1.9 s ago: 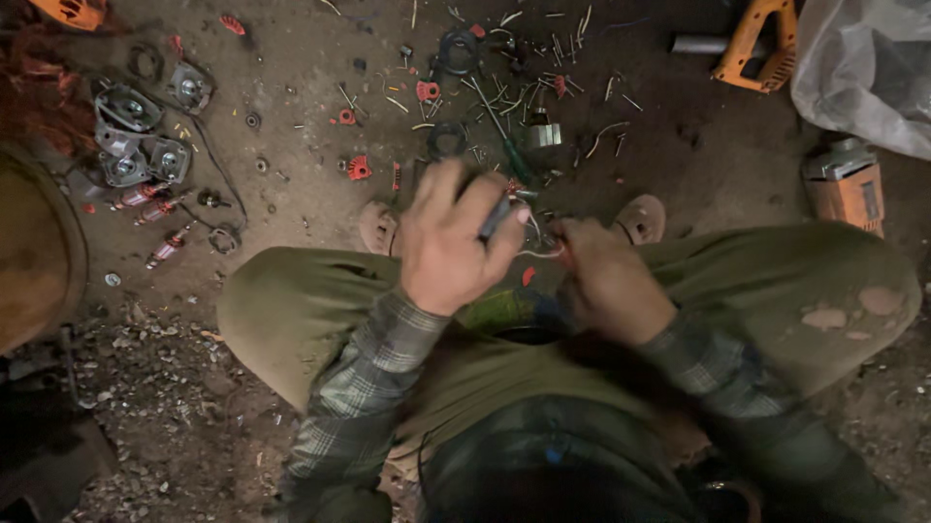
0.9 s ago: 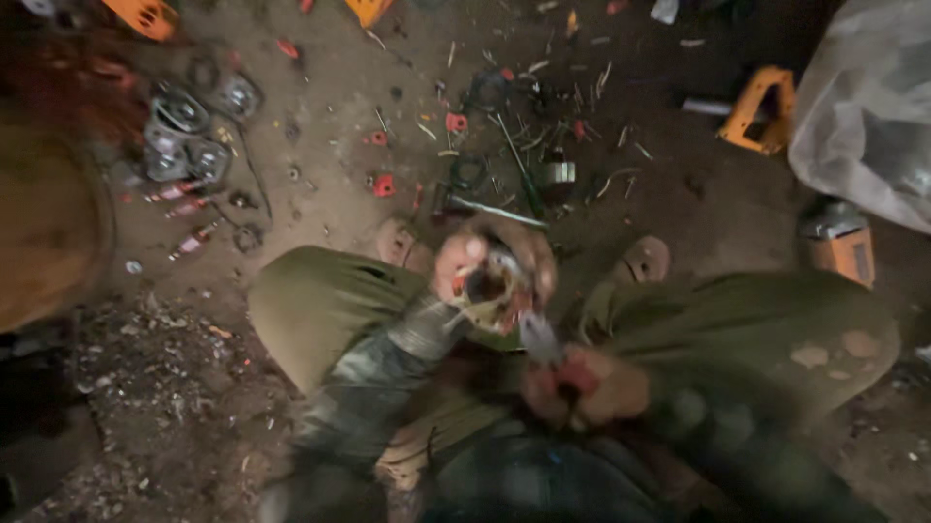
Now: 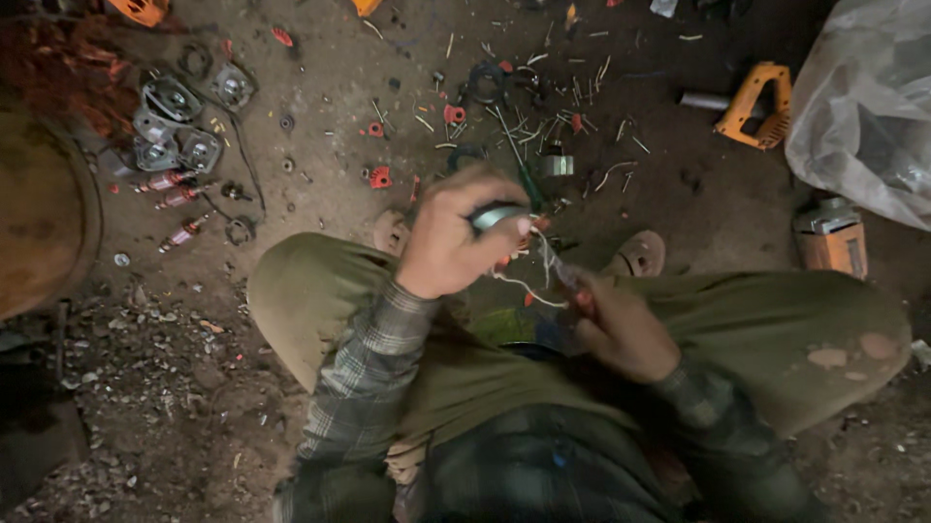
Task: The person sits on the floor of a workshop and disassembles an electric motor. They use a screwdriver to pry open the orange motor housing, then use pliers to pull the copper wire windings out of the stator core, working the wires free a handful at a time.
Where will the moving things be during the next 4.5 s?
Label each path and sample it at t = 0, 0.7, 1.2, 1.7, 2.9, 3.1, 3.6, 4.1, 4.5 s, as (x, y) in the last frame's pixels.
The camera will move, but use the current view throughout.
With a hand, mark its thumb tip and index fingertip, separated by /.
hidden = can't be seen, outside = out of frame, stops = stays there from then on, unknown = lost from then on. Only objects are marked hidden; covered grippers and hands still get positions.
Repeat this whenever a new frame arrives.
grey motor stator with copper windings: (499, 227) (516, 230) (529, 237) (523, 231) (509, 242) (504, 232) (520, 231) (520, 228) (514, 257)
red-handled pliers: (576, 289) (567, 287) (546, 290) (538, 286) (563, 308) (568, 301) (584, 286) (581, 282) (573, 316)
left hand: (520, 226)/(518, 205) (539, 222)/(523, 207) (544, 224)/(522, 216) (541, 220)/(522, 210) (514, 223)/(527, 213) (521, 224)/(527, 207) (548, 233)/(537, 209) (552, 231)/(534, 212) (519, 226)/(542, 225)
right hand: (583, 328)/(573, 286) (568, 308)/(564, 254) (549, 304)/(550, 260) (534, 303)/(545, 283) (582, 353)/(556, 327) (571, 337)/(559, 314) (588, 314)/(579, 265) (585, 306)/(577, 248) (564, 354)/(555, 341)

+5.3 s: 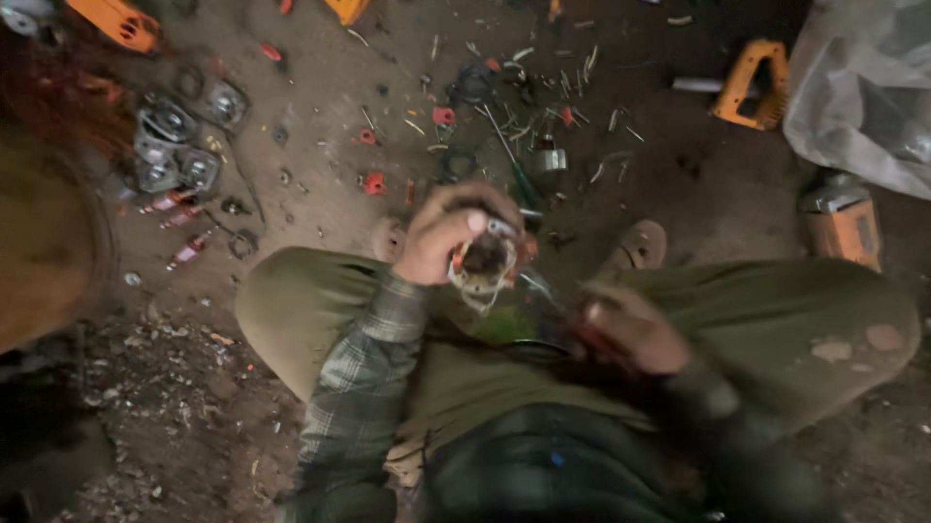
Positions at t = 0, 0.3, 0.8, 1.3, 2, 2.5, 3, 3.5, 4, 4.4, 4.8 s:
grey motor stator with copper windings: (486, 253) (488, 194) (499, 163) (374, 110) (470, 138) (503, 133) (507, 153) (523, 153) (485, 154) (488, 155) (463, 152)
red-handled pliers: (576, 320) (596, 286) (584, 277) (586, 228) (548, 228) (553, 213) (545, 217) (535, 227) (544, 227) (546, 233) (549, 213)
left hand: (477, 220)/(511, 223) (454, 168)/(488, 142) (497, 215)/(465, 108) (320, 126)/(335, 75) (438, 118)/(472, 61) (483, 125)/(490, 81) (499, 153)/(493, 106) (509, 169)/(497, 112) (453, 144)/(470, 100) (458, 148)/(466, 105) (407, 127)/(449, 97)
right hand: (585, 324)/(579, 308) (581, 329)/(579, 278) (583, 327)/(560, 284) (581, 275)/(568, 235) (556, 289)/(536, 225) (558, 285)/(539, 193) (540, 285)/(523, 198) (513, 272)/(521, 187) (540, 283)/(534, 216) (547, 288)/(543, 211) (556, 271)/(557, 197)

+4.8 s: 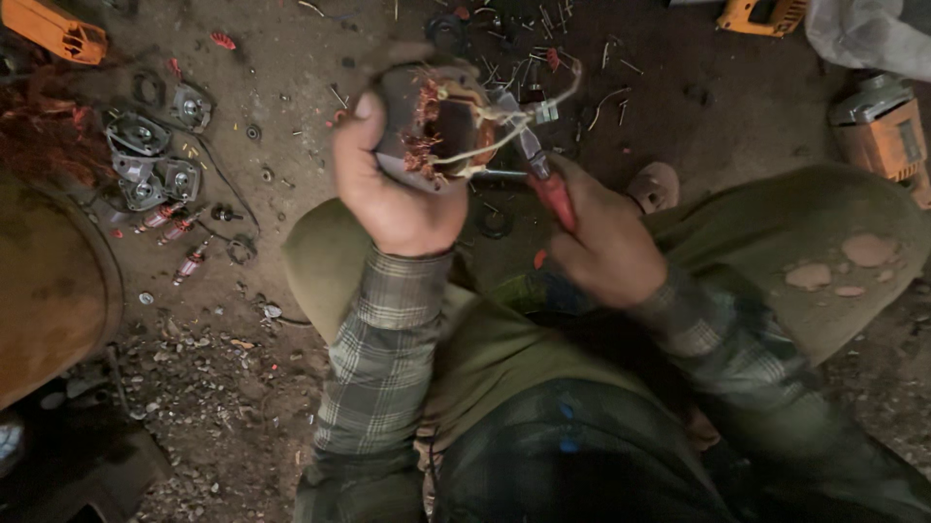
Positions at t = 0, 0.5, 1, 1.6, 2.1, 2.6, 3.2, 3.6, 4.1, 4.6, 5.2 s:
grey motor stator with copper windings: (431, 125) (446, 131) (463, 130) (428, 118) (476, 130) (447, 139) (431, 119) (441, 126) (486, 138) (462, 151) (470, 158)
red-handled pliers: (543, 174) (556, 164) (567, 157) (564, 155) (571, 159) (597, 160) (549, 215) (542, 217) (535, 218) (509, 229) (532, 232)
left hand: (362, 107)/(405, 64) (393, 107)/(440, 71) (410, 100)/(450, 69) (377, 94)/(422, 65) (530, 133)/(514, 101) (413, 76)/(433, 79) (371, 89)/(418, 44) (410, 104)/(427, 68) (482, 135)/(473, 87) (459, 162)/(439, 111) (469, 159)/(449, 115)
right hand: (558, 236)/(549, 155) (569, 220)/(564, 140) (581, 220)/(575, 142) (579, 219)/(564, 147) (584, 219)/(576, 137) (585, 254)/(551, 201) (553, 283)/(527, 226) (553, 275)/(528, 210) (546, 274)/(532, 199) (516, 282)/(510, 217) (528, 289)/(526, 202)

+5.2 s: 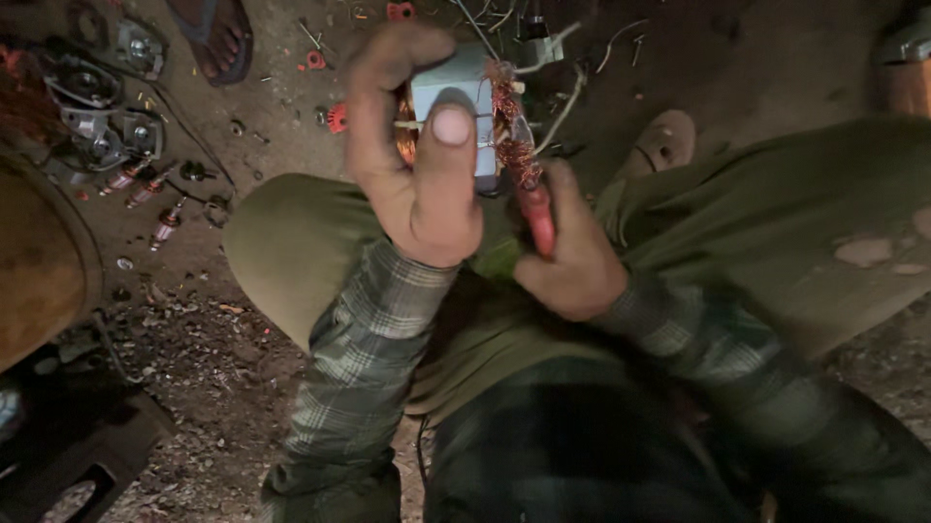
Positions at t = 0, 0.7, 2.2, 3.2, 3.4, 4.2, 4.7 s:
grey motor stator with copper windings: (458, 118) (445, 121) (469, 143) (437, 142) (473, 191) (484, 156) (473, 161)
red-handled pliers: (531, 196) (564, 205) (550, 218) (541, 215) (566, 249) (581, 231) (575, 216)
left hand: (456, 120)/(431, 61) (388, 56)/(437, 46) (449, 125)/(466, 83) (368, 91)/(446, 63) (448, 151)/(505, 154) (435, 117)/(510, 81) (450, 143)/(483, 85)
right hand: (526, 258)/(526, 162) (573, 247)/(569, 169) (571, 266)/(554, 203) (552, 265)/(539, 191) (589, 299)/(559, 234) (596, 291)/(573, 273) (583, 265)/(574, 228)

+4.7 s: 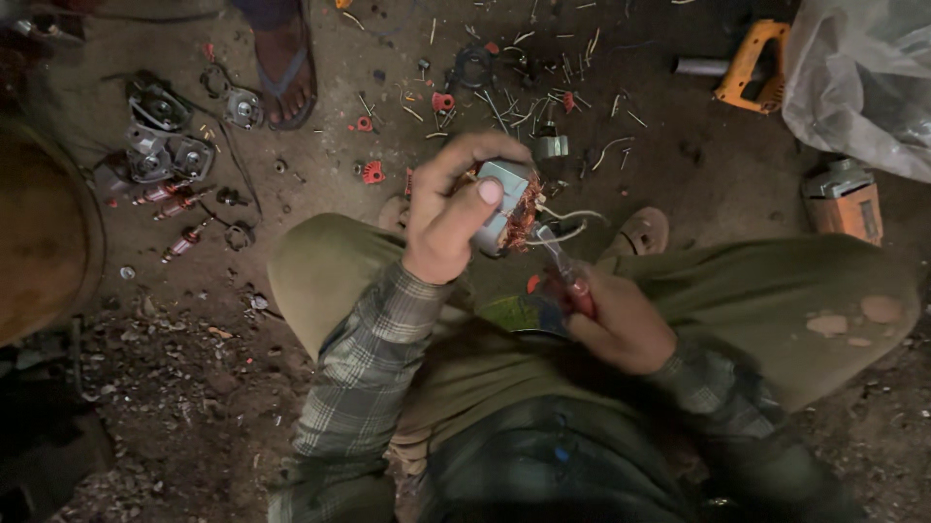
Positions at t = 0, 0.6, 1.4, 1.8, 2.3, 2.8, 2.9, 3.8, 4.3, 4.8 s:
grey motor stator with copper windings: (503, 206) (506, 205) (523, 207) (552, 171) (516, 179) (501, 206) (498, 201) (503, 205) (494, 193) (497, 265)
red-handled pliers: (569, 278) (562, 276) (554, 276) (588, 252) (596, 225) (584, 272) (573, 287) (556, 280) (552, 266) (553, 355)
left hand: (490, 188)/(518, 153) (499, 191)/(519, 156) (516, 199)/(527, 161) (557, 172)/(548, 129) (502, 142)/(518, 141) (478, 155)/(525, 156) (479, 158)/(521, 154) (488, 179)/(515, 154) (480, 176)/(495, 146) (482, 194)/(539, 236)
right hand: (572, 321)/(568, 288) (568, 318)/(561, 281) (562, 326)/(553, 306) (565, 299)/(573, 263) (607, 238)/(612, 211) (581, 329)/(562, 283) (573, 333)/(556, 304) (564, 327)/(539, 285) (540, 318)/(541, 259) (584, 413)/(522, 376)

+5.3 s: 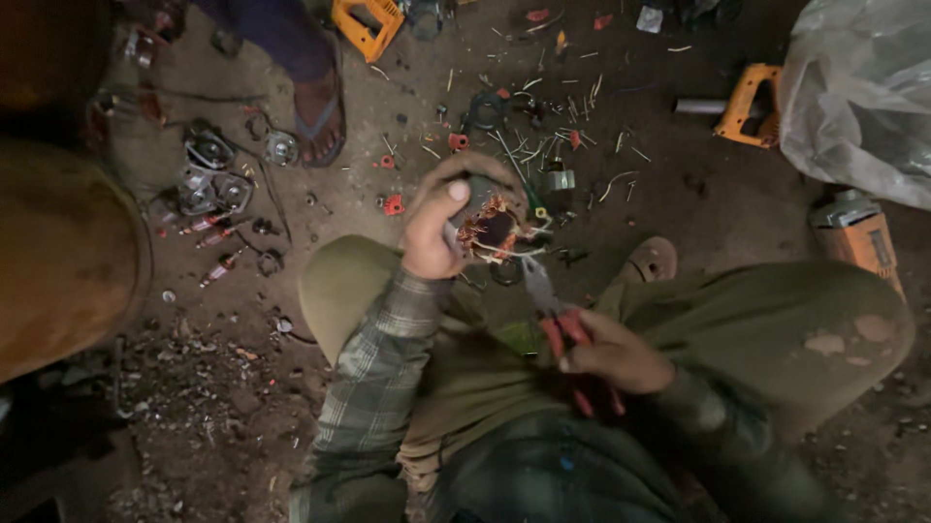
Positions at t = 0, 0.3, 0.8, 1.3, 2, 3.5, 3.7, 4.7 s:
grey motor stator with copper windings: (487, 221) (492, 218) (509, 232) (540, 254) (531, 244) (498, 250) (507, 251) (569, 261)
red-handled pliers: (559, 321) (550, 333) (577, 299) (572, 317) (578, 313) (566, 328) (580, 321) (588, 334)
left hand: (462, 193)/(506, 181) (482, 196)/(507, 173) (505, 213)/(524, 194) (541, 242)/(545, 219) (548, 257)/(542, 204) (478, 231)/(512, 207) (515, 249)/(529, 217) (594, 271)/(586, 233)
right hand: (575, 364)/(553, 337) (562, 375)/(537, 335) (588, 335)/(569, 283) (587, 353)/(574, 314) (562, 363)/(553, 297) (579, 374)/(555, 304) (590, 362)/(568, 299) (575, 354)/(562, 336)

